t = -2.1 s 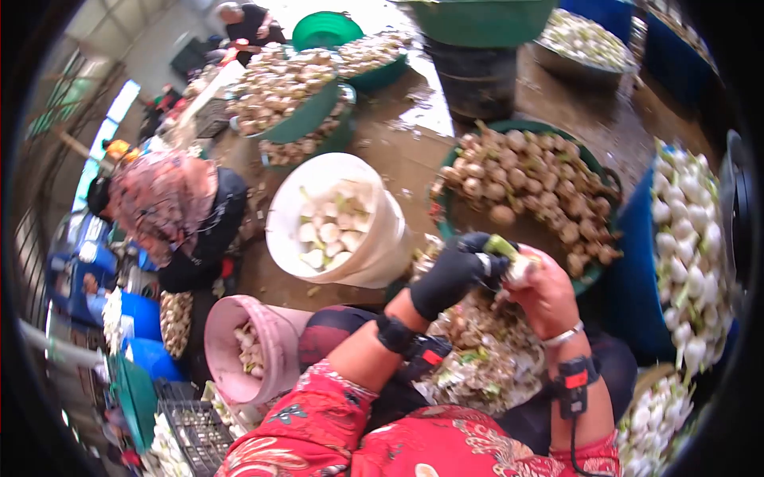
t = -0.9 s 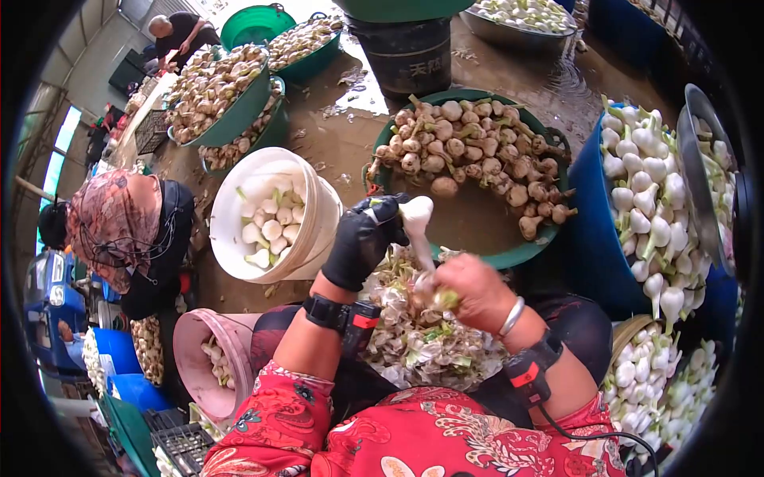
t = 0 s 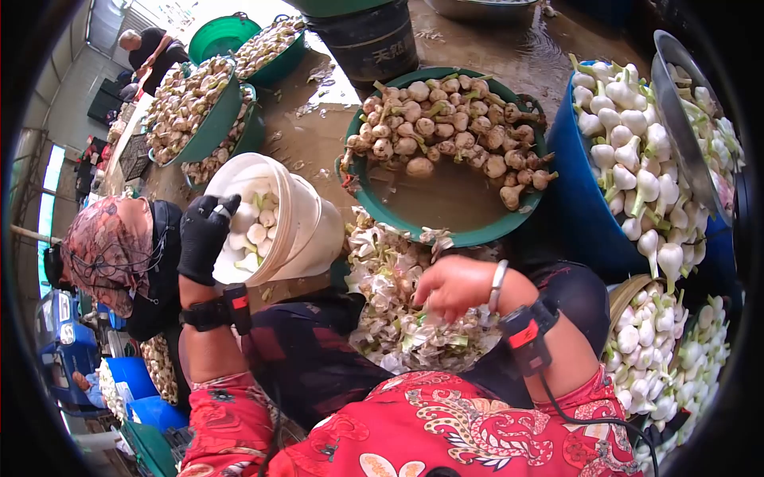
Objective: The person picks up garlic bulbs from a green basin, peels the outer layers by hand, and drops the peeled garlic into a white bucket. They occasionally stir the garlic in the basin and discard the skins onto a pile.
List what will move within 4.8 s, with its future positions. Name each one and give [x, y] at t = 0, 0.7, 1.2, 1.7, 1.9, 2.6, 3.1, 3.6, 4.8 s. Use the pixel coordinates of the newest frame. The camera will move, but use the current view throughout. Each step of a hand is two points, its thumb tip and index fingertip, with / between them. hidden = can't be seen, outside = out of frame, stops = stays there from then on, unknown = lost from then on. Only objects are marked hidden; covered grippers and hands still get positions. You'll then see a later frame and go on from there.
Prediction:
garlic bulb with long green stem: [356, 144] [360, 140] [431, 198] [441, 201] [425, 208] [420, 250] [414, 226] [334, 186] hidden
left hand: [237, 199]/[236, 199] [357, 155]/[348, 147] [401, 207]/[411, 195] [401, 210]/[405, 198] [401, 196]/[407, 193] [402, 221]/[405, 211] [394, 208]/[400, 199] [300, 189]/[301, 168] [425, 186]/[420, 158]
right hand: [432, 300]/[428, 303] [441, 204]/[438, 202] [424, 224]/[428, 177] [429, 219]/[439, 184] [412, 231]/[425, 191] [428, 221]/[407, 239] [427, 206]/[419, 200] [432, 303]/[428, 291] [440, 174]/[443, 171]

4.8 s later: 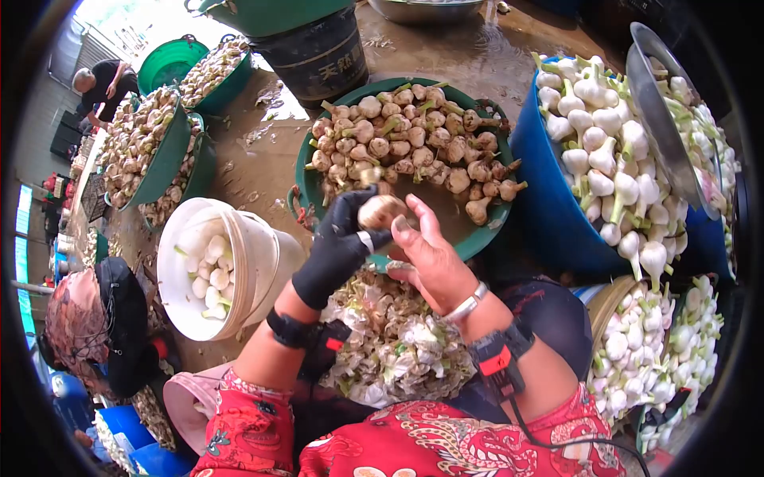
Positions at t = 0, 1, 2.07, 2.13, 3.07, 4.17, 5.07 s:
garlic bulb with green stem: [382, 213] [398, 263] [394, 292] [361, 266] [330, 232] hidden hidden
left hand: [385, 232]/[376, 197] [363, 266]/[370, 254] [362, 276]/[371, 253] [342, 266]/[352, 247] [297, 240]/[320, 233] [368, 222]/[365, 218] [387, 228]/[394, 221]
right hand: [400, 222]/[403, 209] [388, 282]/[392, 235] [406, 259]/[395, 253] [410, 271]/[402, 259] [427, 274]/[433, 274] [404, 302]/[393, 283] [445, 258]/[444, 216]

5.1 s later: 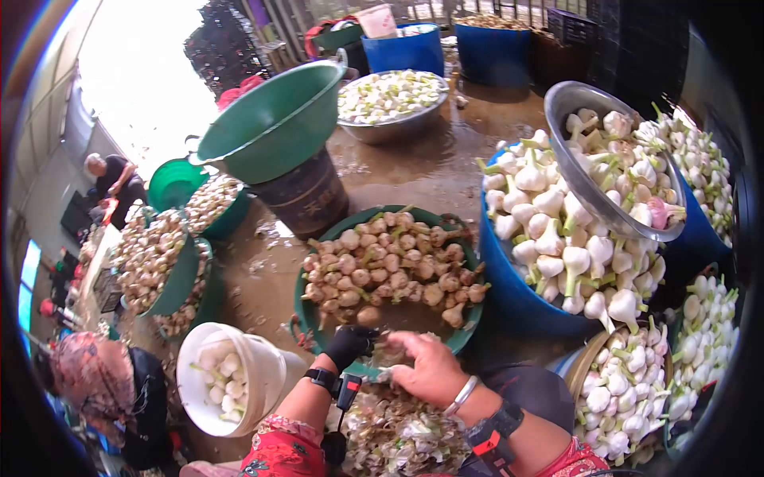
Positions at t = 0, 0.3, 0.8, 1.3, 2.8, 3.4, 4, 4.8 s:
garlic bulb with thick green stem: [387, 351] [367, 377] [354, 378] [367, 397] [312, 367] [322, 390] hidden hidden
left hand: [371, 346]/[377, 339] [326, 381]/[336, 359] [320, 373]/[330, 364] [335, 387]/[340, 375] [280, 368]/[295, 363] [297, 389]/[298, 389] [364, 402]/[361, 394] [357, 358]/[366, 352]
right hand: [396, 369]/[393, 339] [360, 380]/[353, 352] [342, 396]/[348, 360] [360, 372]/[350, 384] [392, 366]/[390, 363] [350, 387]/[346, 378] [394, 373]/[389, 370] [372, 379]/[373, 349]

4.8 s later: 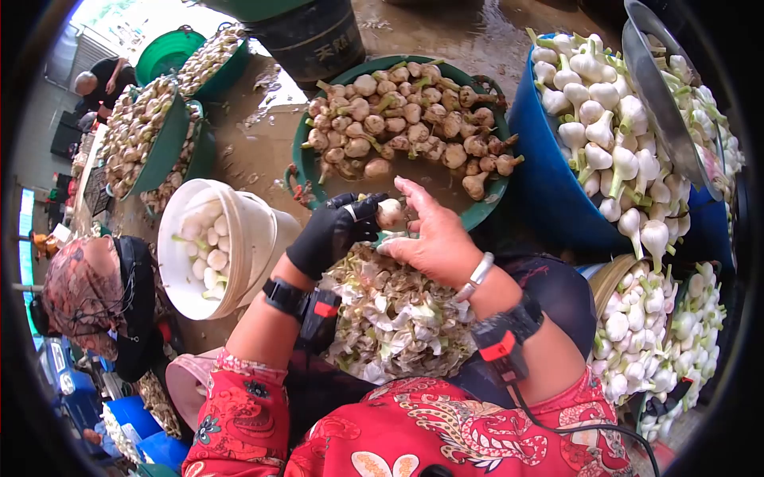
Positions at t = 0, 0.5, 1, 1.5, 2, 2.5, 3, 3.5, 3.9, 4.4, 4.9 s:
small garlic bulb: [389, 213] [369, 240] [370, 242] [378, 243] [330, 324] [341, 386] [369, 395] [338, 398] [318, 443] [291, 428] hidden
left hand: [374, 207]/[383, 203] [341, 237]/[356, 227] [351, 233]/[350, 228] [367, 248]/[361, 242] [328, 308]/[330, 307] [334, 367]/[350, 348] [373, 384]/[360, 385] [313, 343]/[315, 333] [307, 425]/[267, 380] [281, 375]/[288, 362] [142, 389]/[133, 378]
right hand: [392, 237]/[397, 196] [364, 249]/[363, 205] [381, 207]/[368, 222] [378, 246]/[386, 239] [348, 305]/[346, 293] [367, 336]/[355, 326] [387, 315]/[370, 321] [378, 366]/[340, 366] [340, 364]/[336, 370] [330, 369]/[315, 367] [400, 340]/[397, 341]

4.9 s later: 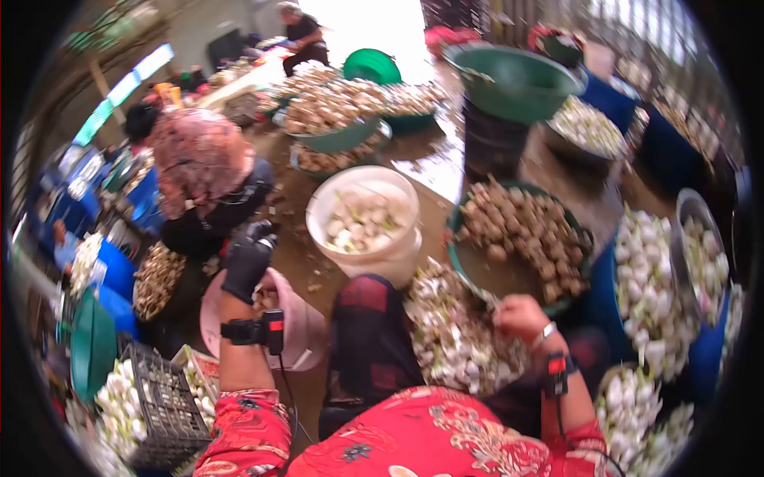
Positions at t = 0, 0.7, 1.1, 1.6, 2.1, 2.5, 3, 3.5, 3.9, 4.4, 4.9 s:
garlic bulb with green stem: hidden hidden hidden hidden hidden hidden hidden hidden hidden [521, 225] [525, 246]
left hand: [278, 238]/[274, 225] [507, 238]/[503, 226] [516, 197]/[512, 185] [510, 212]/[504, 203] [538, 199]/[536, 192] [535, 218]/[531, 210] [481, 240]/[488, 234] [469, 258]/[469, 251] [475, 256]/[473, 254] [504, 216]/[506, 219] [506, 235]/[512, 238]
right hand: [502, 323]/[501, 322] [571, 257]/[569, 259] [563, 230]/[566, 229] [538, 251]/[552, 239] [549, 214]/[555, 209] [538, 237]/[540, 221] [532, 266]/[528, 260] [536, 264]/[534, 263] [532, 258]/[529, 258] [521, 236]/[518, 215] [519, 256]/[527, 234]

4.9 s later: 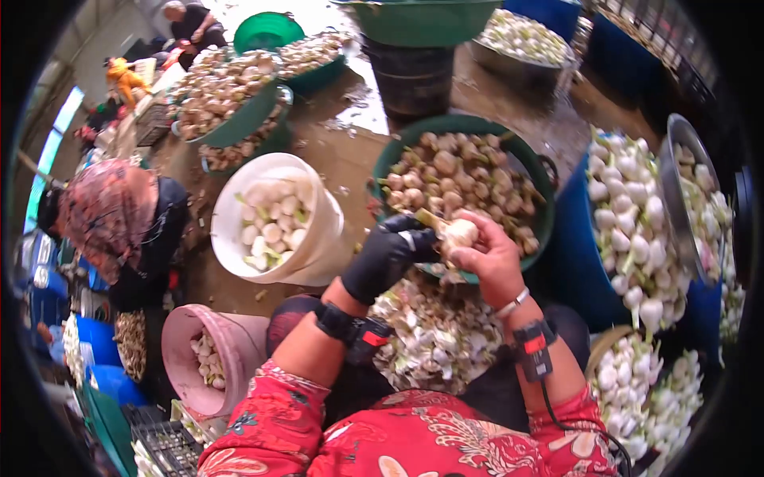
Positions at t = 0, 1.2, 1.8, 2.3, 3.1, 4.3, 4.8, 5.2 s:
garlic bulb with green stem: [460, 235] [458, 236] [458, 234] [434, 246] [323, 189] hidden hidden hidden
left hand: [427, 228]/[438, 225] [434, 235]/[438, 231] [431, 234]/[435, 219] [414, 226]/[420, 225] [311, 191]/[315, 183] [428, 223]/[435, 223] [434, 227]/[441, 229] [434, 233]/[439, 234]
right hand: [452, 254]/[460, 213] [465, 232]/[457, 219] [457, 243]/[457, 216] [460, 236]/[453, 225] [493, 217]/[488, 217] [438, 255]/[452, 218] [446, 251]/[455, 221] [457, 239]/[450, 224]

